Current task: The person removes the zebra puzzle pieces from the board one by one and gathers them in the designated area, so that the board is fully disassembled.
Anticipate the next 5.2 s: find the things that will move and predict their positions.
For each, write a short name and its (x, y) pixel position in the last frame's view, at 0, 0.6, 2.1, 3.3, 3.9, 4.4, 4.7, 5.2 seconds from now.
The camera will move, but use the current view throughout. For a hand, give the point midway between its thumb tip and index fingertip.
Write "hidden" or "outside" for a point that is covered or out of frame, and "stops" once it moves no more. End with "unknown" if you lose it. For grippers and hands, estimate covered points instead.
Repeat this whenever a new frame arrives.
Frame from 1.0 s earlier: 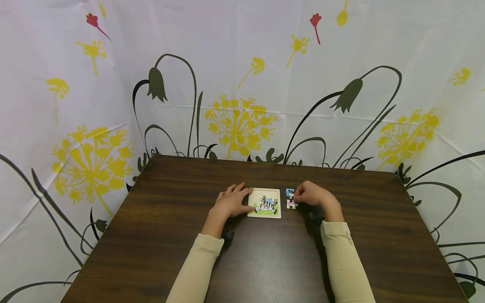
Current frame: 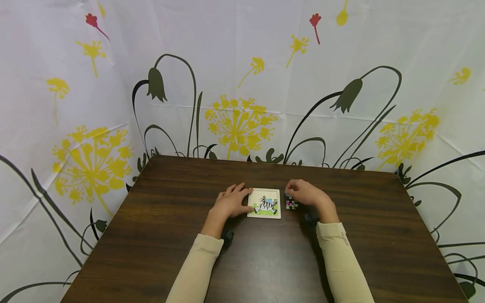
zebra-striped puzzle piece: (264, 204) (264, 204) (266, 203) (272, 201) (301, 204) (305, 205) stops
right hand: (276, 192) (255, 198) (256, 195) (267, 193) (294, 196) (296, 197) stops

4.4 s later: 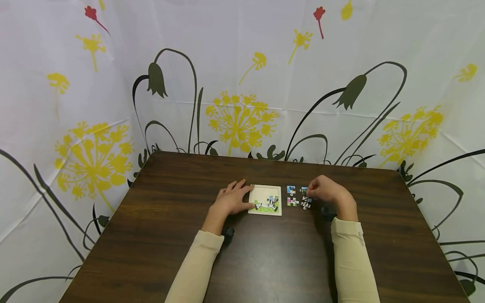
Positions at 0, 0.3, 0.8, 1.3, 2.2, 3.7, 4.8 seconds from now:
right hand: (297, 194) (298, 193) (299, 191) (286, 191) (261, 200) stops

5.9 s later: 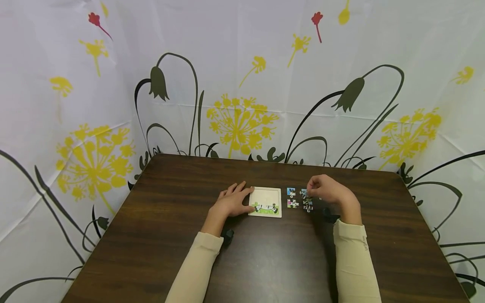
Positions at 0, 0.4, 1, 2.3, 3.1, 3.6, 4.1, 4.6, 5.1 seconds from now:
blue zebra-tail puzzle piece: (308, 199) (322, 203) stops
right hand: (297, 193) (313, 200) (314, 199) (304, 197) (260, 198) (248, 205) stops

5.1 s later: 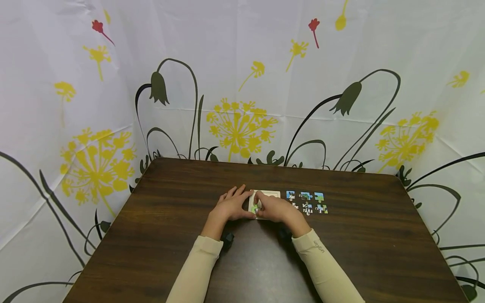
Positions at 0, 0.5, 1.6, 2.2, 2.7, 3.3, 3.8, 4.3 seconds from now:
green corner puzzle piece with hoof: (256, 208) (256, 208) (261, 208) (272, 207) (293, 218) stops
right hand: (247, 208) (247, 205) (254, 203) (267, 203) (286, 211) (284, 207) (274, 205) (259, 211)

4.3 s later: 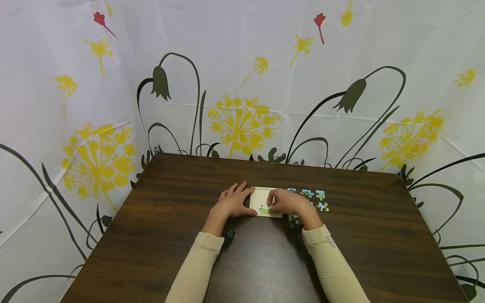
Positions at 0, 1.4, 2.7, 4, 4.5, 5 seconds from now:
green grass edge puzzle piece: (264, 210) (264, 209) (268, 208) (311, 215) (309, 219) (309, 219)
right hand: (260, 208) (261, 208) (264, 203) (307, 211) (303, 215) (302, 216)

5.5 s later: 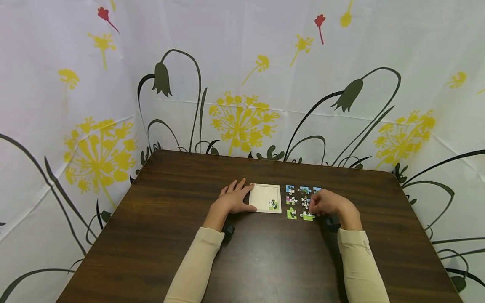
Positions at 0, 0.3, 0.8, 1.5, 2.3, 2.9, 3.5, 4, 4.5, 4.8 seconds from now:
right hand: (300, 210) (301, 203) (281, 201) (265, 205) (265, 205) (263, 205) (264, 201) (265, 204) (267, 203) (273, 201)

